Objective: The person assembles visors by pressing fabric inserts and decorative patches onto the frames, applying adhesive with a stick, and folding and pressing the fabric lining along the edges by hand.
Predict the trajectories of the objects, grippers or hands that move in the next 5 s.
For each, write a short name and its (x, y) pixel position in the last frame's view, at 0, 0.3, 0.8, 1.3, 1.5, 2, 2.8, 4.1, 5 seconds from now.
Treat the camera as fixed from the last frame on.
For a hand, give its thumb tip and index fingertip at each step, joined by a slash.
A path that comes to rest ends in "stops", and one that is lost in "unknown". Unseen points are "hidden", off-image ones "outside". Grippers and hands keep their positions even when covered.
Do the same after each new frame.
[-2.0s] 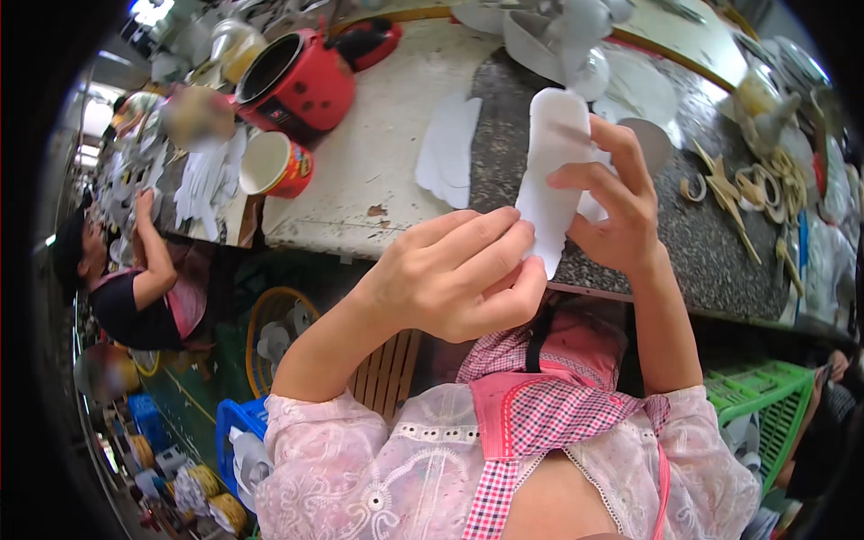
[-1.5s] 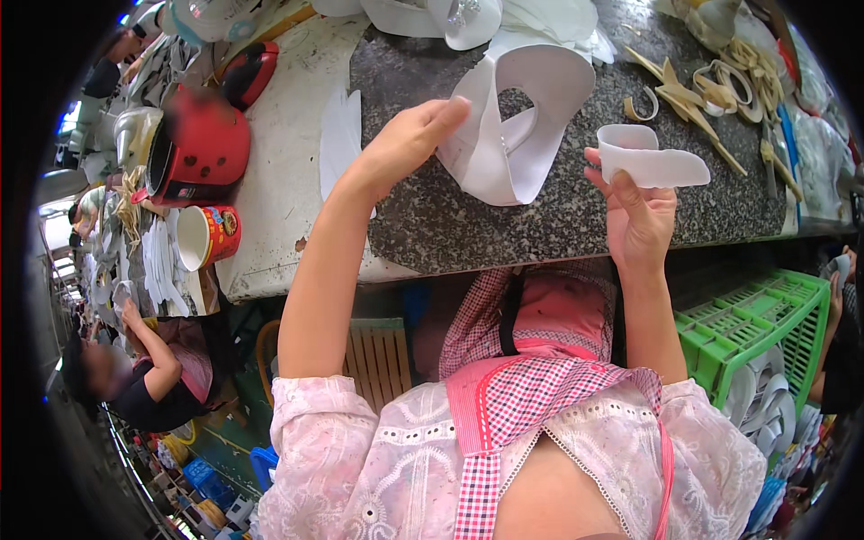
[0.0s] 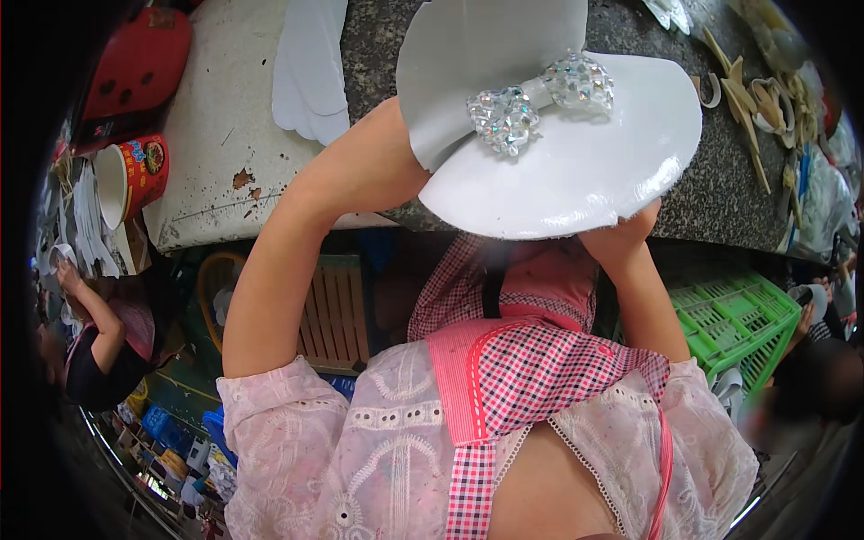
white fabric insert: hidden hidden (570, 177) (560, 173) (557, 180) (549, 154) (538, 118) hidden (453, 50)
white visor piece with rhinestone bow: (547, 128) (608, 136) (645, 224) (629, 230) (634, 225) (534, 128) (508, 67) (560, 201) (410, 47)
left hand: (461, 152)/(494, 113) (474, 160)/(506, 137) (511, 227)/(515, 215) (500, 224)/(510, 208) (508, 173)/(512, 155) (452, 166)/(464, 142) (487, 172)/(481, 127) (499, 386)/(506, 389) (419, 133)/(447, 104)
right hand: (559, 171)/(573, 165) (558, 162)/(568, 144) (570, 180)/(565, 164) (571, 189)/(565, 165) (566, 188)/(568, 166) (546, 140)/(553, 132) (547, 85)/(574, 83) (528, 182)/(497, 137) (484, 72)/(499, 65)

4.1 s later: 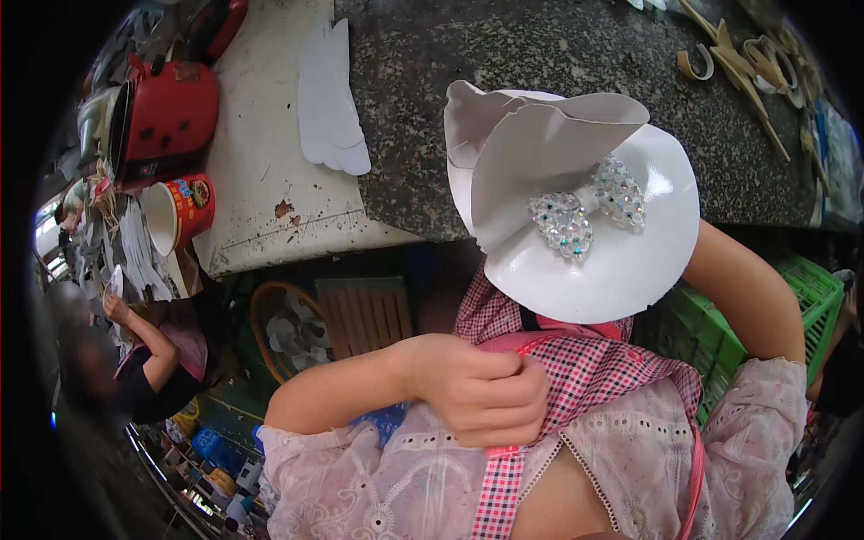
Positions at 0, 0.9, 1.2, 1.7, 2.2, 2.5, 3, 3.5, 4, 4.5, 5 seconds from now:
white fabric insert: hidden (451, 76) (462, 79) (479, 113) (470, 128) (475, 139) (510, 143) (497, 108) hidden hidden hidden
white visor piece with rhinestone bow: (570, 200) (415, 83) (412, 81) (457, 80) (452, 97) (457, 99) (476, 118) (469, 58) (542, 71) (594, 115) (522, 101)
left hand: (523, 381)/(530, 383) (435, 153)/(454, 124) (458, 135)/(466, 124) (466, 162)/(463, 155) (451, 174)/(467, 143) (454, 181)/(463, 151) (472, 187)/(482, 164) (424, 160)/(437, 123) (574, 121)/(501, 44) (611, 202)/(572, 92) (489, 205)/(501, 173)
right hand: (531, 183)/(505, 148) (483, 91)/(496, 82) (499, 57)/(516, 58) (515, 123)/(511, 116) (514, 136)/(503, 121) (523, 150)/(508, 131) (557, 176)/(516, 151) (555, 121)/(524, 96) (629, 152)/(608, 106) (627, 88)/(603, 83) (547, 201)/(569, 194)

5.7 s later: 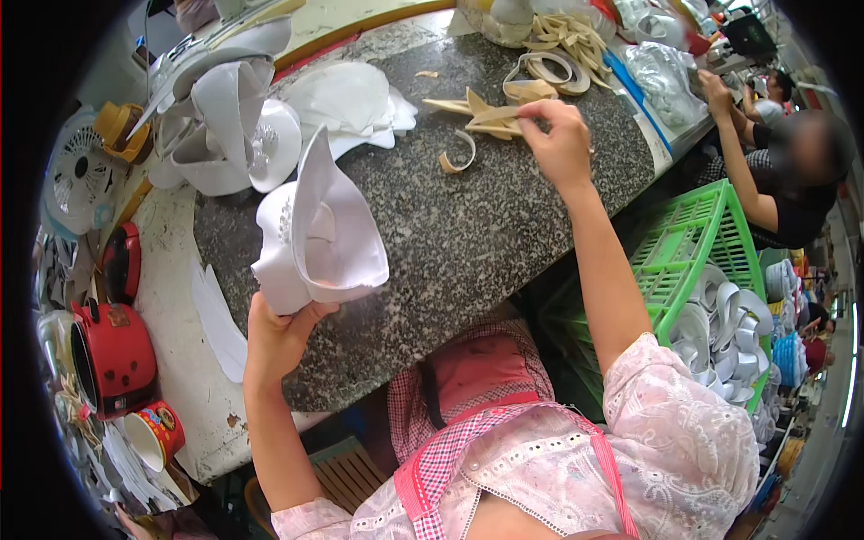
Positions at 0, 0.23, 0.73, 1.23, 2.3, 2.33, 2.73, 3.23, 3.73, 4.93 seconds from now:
white visor piece with rhinestone bow: (319, 232) (312, 266) (309, 286) (311, 313) (310, 315) (310, 315) (308, 318) (311, 318) (314, 315) (302, 321)
thin tan stick-like strip: (502, 115) (476, 132) (478, 115) (508, 124) (514, 181) (513, 181) (509, 199) (508, 205) (609, 139) (389, 382)
left hand: (328, 308)/(326, 299) (318, 331)/(320, 317) (313, 341)/(314, 335) (324, 358)/(323, 344) (331, 358)/(330, 345) (330, 358)/(330, 345) (329, 356)/(331, 346) (327, 355)/(330, 346) (335, 354)/(335, 342) (315, 353)/(316, 353)
right hand: (514, 123)/(516, 116) (485, 134)/(489, 129) (485, 132)/(493, 131) (508, 135)/(512, 142) (511, 185)/(504, 174) (510, 185)/(503, 173) (511, 201)/(503, 191) (513, 208)/(506, 197) (631, 155)/(649, 138) (399, 356)/(390, 352)

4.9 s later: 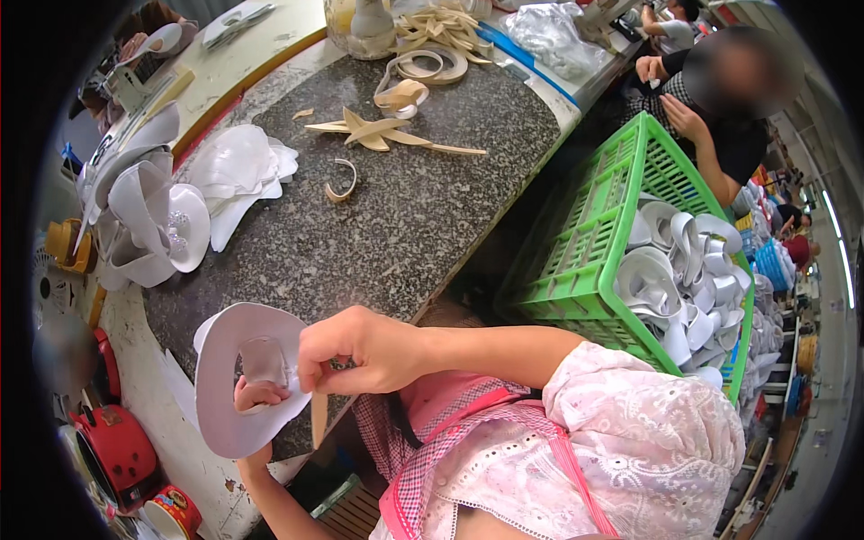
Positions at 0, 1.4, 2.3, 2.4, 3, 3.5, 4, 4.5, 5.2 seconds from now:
white visor piece with rhinestone bow: (251, 375) (280, 392) (286, 400) (284, 400) (283, 397) (268, 379) (266, 361) (258, 357) (255, 350)
thin tan stick-like strip: (320, 412) (279, 406) (277, 404) (278, 402) (277, 389) (277, 373) hidden hidden hidden
left hand: (270, 401)/(273, 401) (302, 436)/(288, 408) (309, 436)/(299, 416) (309, 436)/(298, 415) (314, 430)/(299, 399) (310, 423)/(291, 396) (305, 402)/(285, 373) (300, 409)/(278, 381) (291, 403)/(273, 382)
right hand: (324, 386)/(312, 384) (278, 375)/(270, 379) (277, 377)/(270, 382) (278, 374)/(270, 379) (282, 367)/(267, 367) (277, 358)/(270, 354) (269, 350)/(259, 348) (270, 345)/(261, 341) (300, 351)/(273, 346)

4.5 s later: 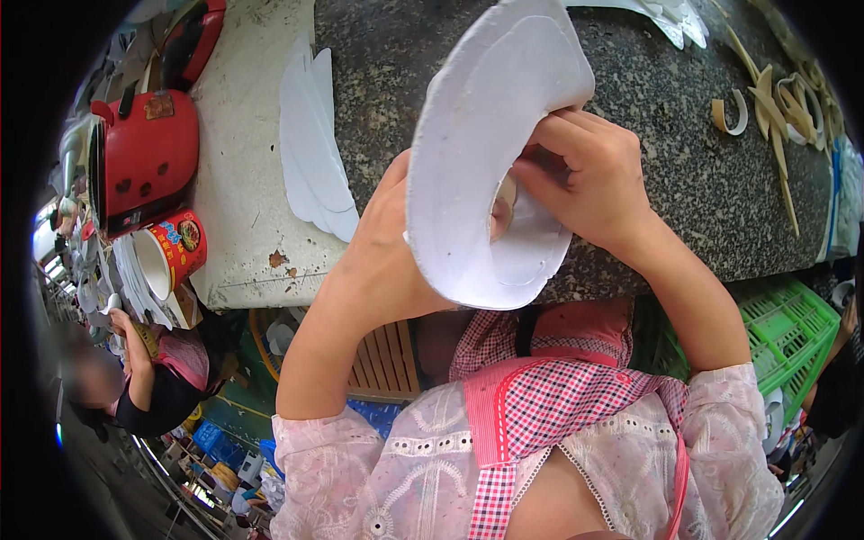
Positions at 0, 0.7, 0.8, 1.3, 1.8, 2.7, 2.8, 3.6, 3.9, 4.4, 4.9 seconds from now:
white visor piece with rhinestone bow: (493, 159) (495, 147) (492, 162) (419, 187) (537, 154) (631, 233) (624, 234) (506, 176) (220, 164) (340, 137) outside
left hand: (488, 262)/(500, 215) (481, 245)/(495, 212) (471, 253)/(497, 207) (434, 292)/(447, 225) (421, 139)/(411, 91) (600, 272)/(600, 182) (590, 264)/(595, 182) (419, 229)/(435, 108) (168, 237)/(183, 159) (283, 161)/(303, 106) (461, 132)/outside
right hand: (523, 161)/(522, 148) (551, 201)/(528, 167) (551, 211)/(525, 174) (484, 200)/(489, 179) (591, 354)/(565, 297) (771, 486)/(799, 447) outside/(763, 509) unknown

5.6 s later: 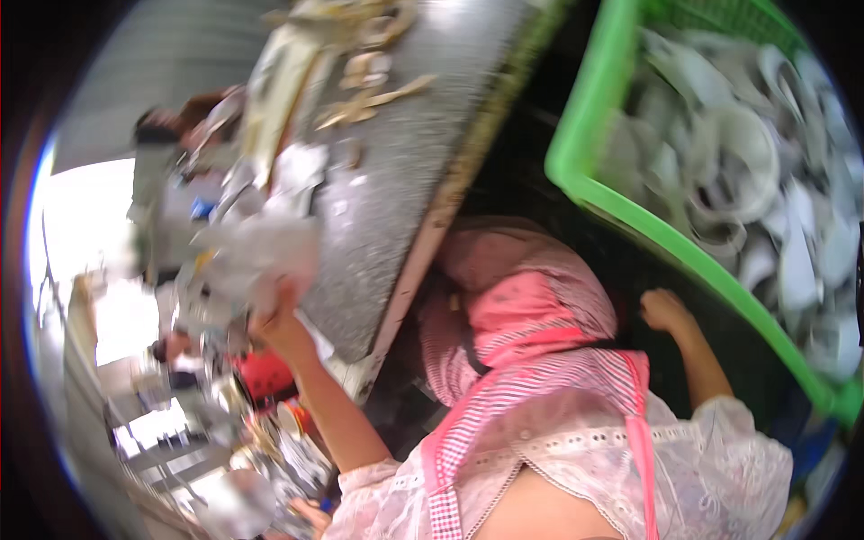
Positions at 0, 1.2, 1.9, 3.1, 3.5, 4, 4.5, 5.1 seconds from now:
white visor piece with rhinestone bow: (259, 259) (283, 318) (285, 308) (293, 332) (285, 358) (288, 355) (293, 341) (320, 234)
left hand: (289, 280)/(284, 277) (280, 334)/(283, 320) (310, 330)/(289, 330) (320, 365)/(311, 363) (319, 382)/(320, 383) (322, 374)/(313, 377) (314, 370)/(308, 369) (331, 353)/(314, 353)
right hand: (642, 314)/(645, 313) (290, 321)/(288, 303) (291, 310)/(287, 286) (301, 314)/(295, 298) (294, 341)/(283, 319) (303, 348)/(293, 337) (311, 347)/(297, 324) (336, 254)/(330, 238)

